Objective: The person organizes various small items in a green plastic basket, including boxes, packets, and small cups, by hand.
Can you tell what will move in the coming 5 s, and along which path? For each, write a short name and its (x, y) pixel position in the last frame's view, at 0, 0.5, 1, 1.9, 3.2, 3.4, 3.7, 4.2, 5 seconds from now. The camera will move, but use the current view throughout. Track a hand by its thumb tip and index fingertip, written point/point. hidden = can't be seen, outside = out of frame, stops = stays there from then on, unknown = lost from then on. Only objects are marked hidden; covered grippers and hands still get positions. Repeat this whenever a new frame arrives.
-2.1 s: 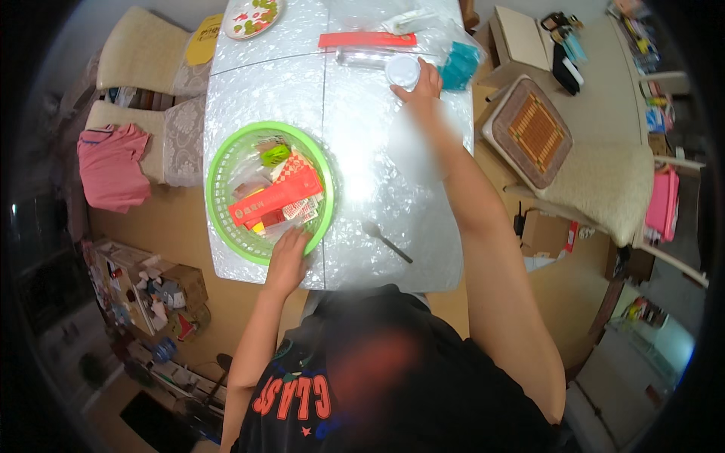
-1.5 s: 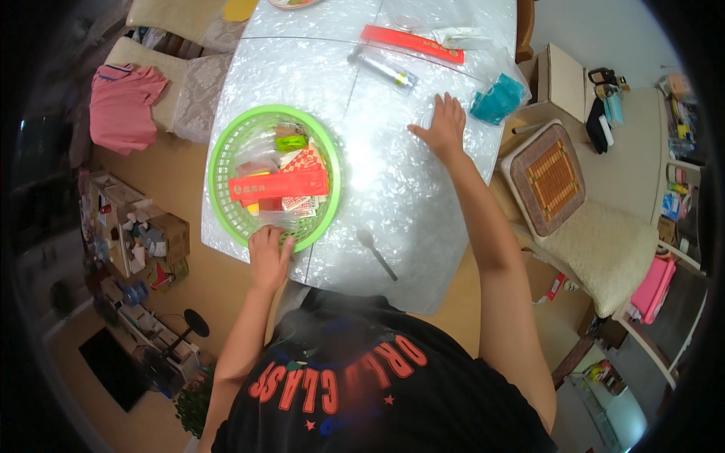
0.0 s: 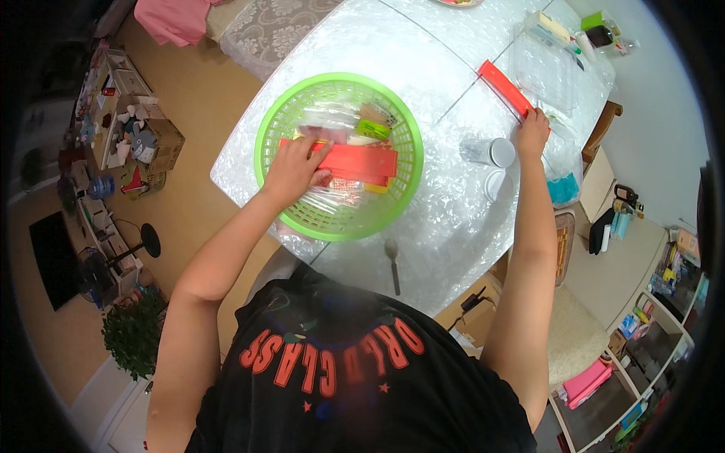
long red paper packet: (505, 89) (597, 93) (340, 169) (346, 173) (332, 170) stops
white utensil packet: (554, 117) (554, 117) (554, 117) (556, 103) (367, 226) (374, 220) (316, 200) (323, 155) (348, 136)
left hand: (323, 178)/(326, 150) (314, 170)/(309, 138) (322, 186)/(326, 153) (339, 201)/(347, 165) (347, 269)/(353, 269) (336, 231)/(346, 232) (337, 195)/(343, 180) (318, 155)/(316, 141) (338, 147)/(361, 119)
right hand: (522, 123)/(529, 108) (561, 121)/(572, 111) (343, 185)/(336, 156) (569, 121)/(569, 113) (404, 207)/(389, 191) (392, 203)/(395, 189) (329, 198)/(346, 176) (356, 170)/(358, 159) (380, 154)/(391, 140)

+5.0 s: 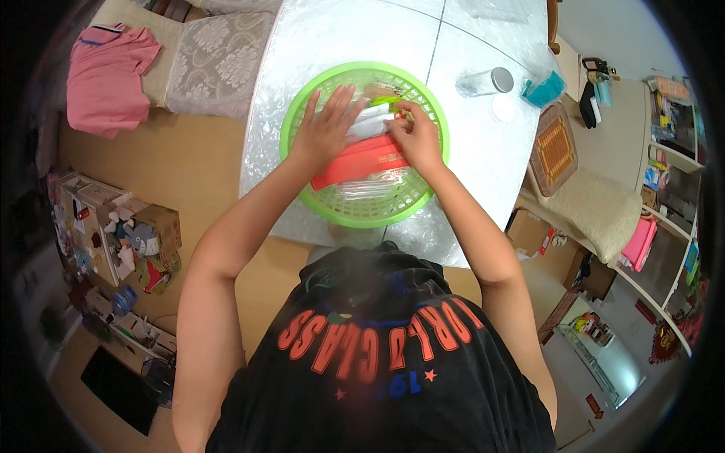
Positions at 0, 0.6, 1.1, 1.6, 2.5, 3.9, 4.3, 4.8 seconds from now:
clear plastic bag with teal print: (544, 89) (542, 86) (580, 129) (455, 245) (422, 273) (414, 281) (396, 302) (390, 316)
left hand: (353, 138)/(364, 102) (336, 149)/(350, 113) (431, 156)/(424, 111) (317, 103)/(343, 93) (318, 208)/(310, 180) (309, 194)/(322, 185) (269, 266)/(243, 225) (214, 258)/(222, 241)
right hand: (396, 126)/(398, 109) (533, 92)/(560, 102) (574, 145)/(547, 127) (482, 246)/(463, 237) (474, 246)/(454, 225) (517, 283)/(492, 266) (506, 268)/(507, 249) (532, 272)/(526, 258)

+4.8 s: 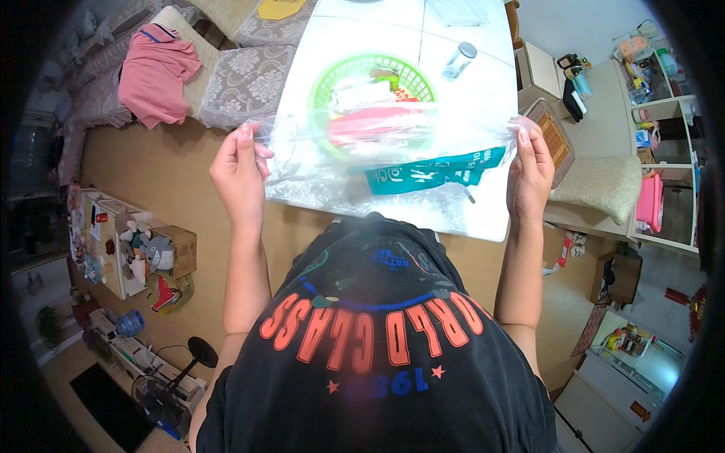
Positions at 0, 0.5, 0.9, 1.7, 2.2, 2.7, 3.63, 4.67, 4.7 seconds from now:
clear plastic bag with teal print: (402, 161) (411, 161) (392, 185) (419, 165) (425, 183) (452, 193) (442, 195) (425, 185) (429, 188)
left hand: (249, 129)/(258, 127) (281, 165)/(282, 155) (286, 155)/(285, 155) (310, 171)/(307, 154) (321, 173)/(310, 151) (378, 210)/(372, 198) (370, 214)/(379, 198) (346, 197)/(342, 186) (341, 196)/(335, 188)
right hand: (524, 133)/(514, 124) (544, 128)/(535, 115) (513, 142)/(494, 132) (554, 134)/(544, 131) (528, 166)/(530, 161) (550, 174)/(551, 164) (517, 162)/(521, 161) (487, 164)/(513, 150) (494, 163)/(520, 150)

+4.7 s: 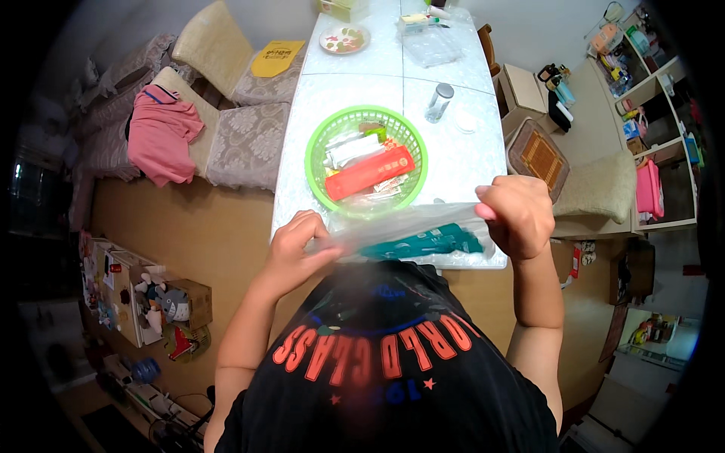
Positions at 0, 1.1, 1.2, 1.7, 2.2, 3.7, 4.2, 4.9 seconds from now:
clear plastic bag with teal print: (410, 236) (359, 223) (366, 222) (353, 210) (384, 179) (349, 218) (260, 263) (201, 296)
left hand: (339, 249)/(333, 243) (267, 190)/(269, 186) (272, 188)/(272, 183) (243, 190)/(238, 181) (286, 145)/(284, 134) (222, 200)/(216, 186) (244, 253)/(241, 244) (198, 273)/(199, 264)
right hand: (458, 208)/(477, 193) (456, 185)/(448, 182) (460, 175)/(449, 172) (453, 203)/(454, 180) (482, 172)/(483, 160) (476, 176)/(473, 171) (277, 263)/(290, 229) (217, 291)/(211, 272)

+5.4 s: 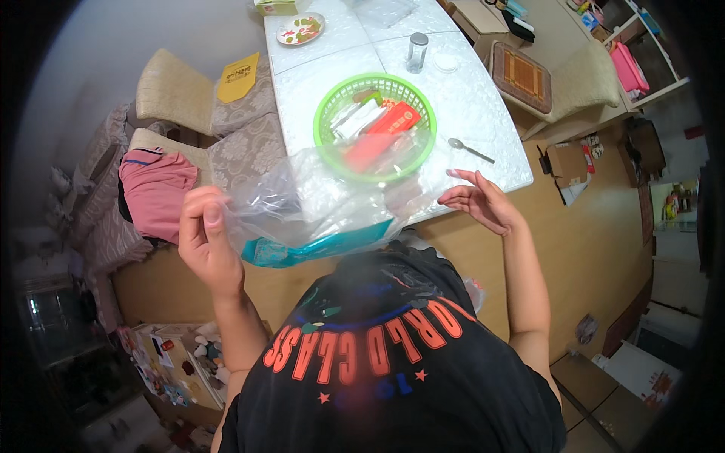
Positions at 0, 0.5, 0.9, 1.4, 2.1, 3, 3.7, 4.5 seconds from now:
clear plastic bag with teal print: (321, 221) (357, 184) (397, 161) (435, 154) (439, 123) (420, 129) (391, 155) (403, 132)
left hand: (216, 206)/(225, 206) (271, 189)/(272, 190) (231, 203)/(231, 196) (235, 188)/(249, 193) (375, 106)/(370, 99) (267, 108)/(271, 103) (330, 180)/(339, 179) (309, 164)/(323, 163)
right hand: (477, 170)/(451, 176) (432, 112)/(419, 121) (510, 87)/(499, 76) (551, 84)/(546, 103) (506, 107)/(486, 79) (524, 72)/(493, 70) (457, 115)/(450, 116) (487, 109)/(485, 114)

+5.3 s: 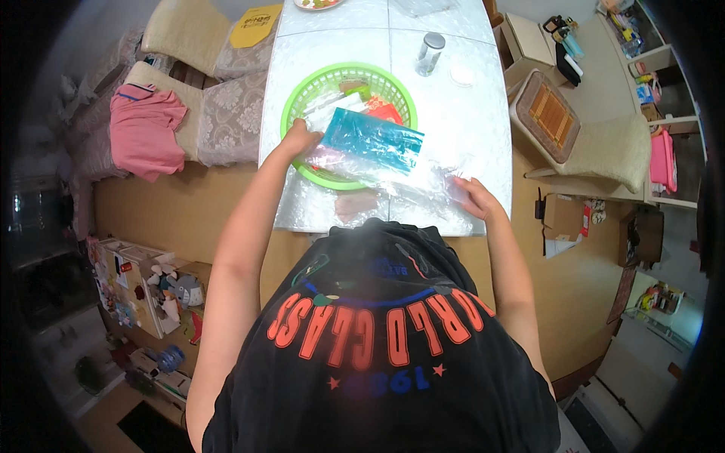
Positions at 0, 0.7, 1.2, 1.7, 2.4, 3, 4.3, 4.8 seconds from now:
clear plastic bag with teal print: (376, 145) (386, 145) (389, 163) (416, 133) (410, 160) (388, 113) (398, 166) (396, 159)
left hand: (322, 136)/(303, 122) (318, 139)/(322, 129) (288, 148)/(290, 150) (371, 161)/(352, 125) (344, 216)/(348, 196) (390, 91)/(395, 88) (371, 111)/(394, 101) (387, 135)/(390, 117)
right hand: (458, 176)/(444, 173) (476, 183)/(471, 169) (519, 165)/(519, 169) (461, 143)/(403, 130) (483, 105)/(469, 98) (418, 128)/(413, 102) (423, 155)/(416, 160) (416, 145)/(415, 142)

